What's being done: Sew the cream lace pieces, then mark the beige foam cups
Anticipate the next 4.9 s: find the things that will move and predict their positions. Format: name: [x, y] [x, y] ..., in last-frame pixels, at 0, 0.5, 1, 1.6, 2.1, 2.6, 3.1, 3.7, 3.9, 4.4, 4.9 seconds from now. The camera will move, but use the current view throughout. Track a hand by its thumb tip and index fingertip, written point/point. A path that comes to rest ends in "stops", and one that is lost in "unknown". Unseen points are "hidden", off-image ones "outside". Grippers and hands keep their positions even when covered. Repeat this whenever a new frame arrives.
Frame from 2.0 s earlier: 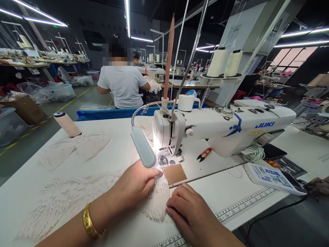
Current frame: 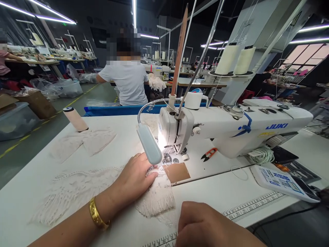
cream lace piece: [157, 196] [160, 200] [160, 198] [157, 198] [157, 198] [159, 199] [161, 200] [160, 202] [163, 204] [163, 197] [161, 188]
left hand: [155, 169]/[156, 170] [161, 177]/[163, 182] [156, 169]/[158, 172] [146, 175]/[146, 174] [147, 176]/[159, 175] [154, 175]/[153, 187] [156, 177]/[167, 177] [162, 181]/[166, 178] [163, 181]/[166, 180] [160, 180]/[161, 176] [159, 172]/[159, 170]
right hand: [176, 246]/[178, 246] [172, 204]/[172, 211] [176, 189]/[172, 193] [171, 178]/[161, 177] [171, 177]/[165, 182] [170, 214]/[172, 214] [171, 211]/[170, 218] [168, 217]/[168, 220] [176, 188]/[171, 193] [176, 181]/[174, 189] [177, 178]/[167, 180]

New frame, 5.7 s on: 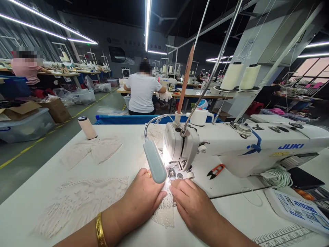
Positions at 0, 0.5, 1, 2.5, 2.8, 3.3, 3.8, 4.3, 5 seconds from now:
cream lace piece: [165, 206] [168, 199] [168, 194] [168, 188] [168, 186] [167, 184] [166, 185] [148, 166] [147, 163]
left hand: [163, 189]/[164, 188] [162, 195]/[162, 206] [161, 194]/[163, 203] [163, 190]/[168, 202] [160, 188]/[164, 196] [158, 191]/[162, 204] [158, 194]/[161, 207] [156, 192]/[159, 201] [161, 177]/[164, 183]
right hand: [181, 195]/[175, 203] [181, 195]/[177, 204] [179, 203]/[171, 209] [181, 201]/[172, 207] [181, 199]/[172, 204] [182, 199]/[174, 207] [181, 199]/[172, 203] [179, 193]/[168, 191] [178, 192]/[169, 191]

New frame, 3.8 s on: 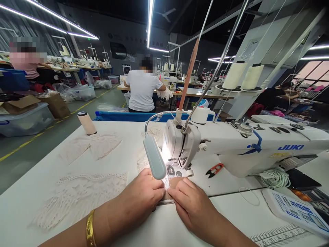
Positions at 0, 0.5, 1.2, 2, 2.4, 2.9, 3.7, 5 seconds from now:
cream lace piece: [164, 182] [147, 163] [146, 160] [145, 161] stops
cream lace piece: hidden hidden hidden hidden [84, 208] [83, 204] [2, 165] [163, 214]
left hand: [156, 191]/[159, 203] [154, 188]/[157, 197] [160, 174]/[162, 180] [141, 158]/[144, 159] [105, 201]/[106, 207] [106, 203]/[108, 208] outside [170, 186]/[162, 198]
right hand: [179, 196]/[170, 200] [177, 190]/[166, 189] [177, 189]/[167, 188] [178, 191]/[166, 189] [176, 195]/[166, 190] [155, 207]/[149, 216] [118, 209]/[109, 204] [185, 190]/[185, 195]

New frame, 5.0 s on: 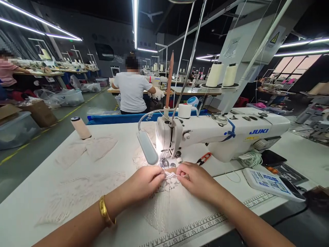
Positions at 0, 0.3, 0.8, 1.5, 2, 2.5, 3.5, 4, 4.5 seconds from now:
cream lace piece: [160, 198] [153, 195] [153, 201] [158, 201] [158, 201] [154, 201] [159, 202] stops
left hand: [164, 174]/[158, 185] [164, 176]/[160, 180] [157, 177]/[159, 172] [156, 176]/[160, 182] [156, 177]/[161, 183] [149, 175]/[151, 176] unknown
right hand: [178, 177]/[178, 181] [170, 185]/[166, 183] [168, 206]/[160, 208] [178, 201]/[168, 204] [175, 206]/[166, 207] [178, 210]/[166, 207] [177, 210]/[165, 207] [178, 212]/[167, 209] [178, 196]/[166, 194]

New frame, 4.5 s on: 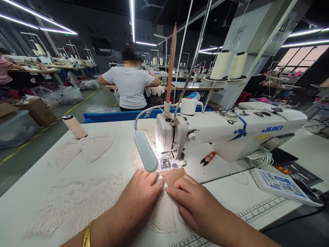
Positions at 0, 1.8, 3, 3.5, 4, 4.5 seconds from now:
cream lace piece: [162, 211] [163, 192] [163, 186] [163, 184] [161, 182] [162, 178]
right hand: [182, 203]/[167, 201] [177, 186]/[169, 191] [177, 188]/[172, 197] [177, 189]/[170, 196] [178, 189]/[166, 193] [177, 187]/[168, 192]

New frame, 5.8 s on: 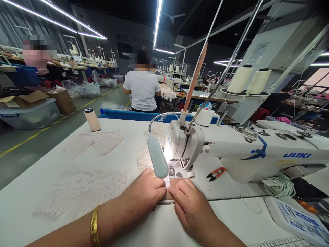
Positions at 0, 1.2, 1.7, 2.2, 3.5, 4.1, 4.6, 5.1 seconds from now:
cream lace piece: [166, 181] [145, 158] [151, 131] [155, 134] stops
cream lace piece: hidden hidden hidden [81, 204] [171, 220] [196, 226] [176, 203] [160, 219]
left hand: [158, 190]/[161, 202] [163, 171]/[162, 179] [162, 141]/[161, 135] [104, 205]/[103, 209] [160, 221]/[149, 217] [181, 243]/[166, 239] [166, 183]/[156, 187] [164, 192]/[159, 186]
right hand: [180, 197]/[168, 197] [181, 187]/[173, 178] [178, 190]/[171, 186] [174, 198]/[168, 195] [203, 192]/[200, 197] [218, 189]/[214, 193] [195, 178]/[197, 185] [190, 224]/[185, 225]

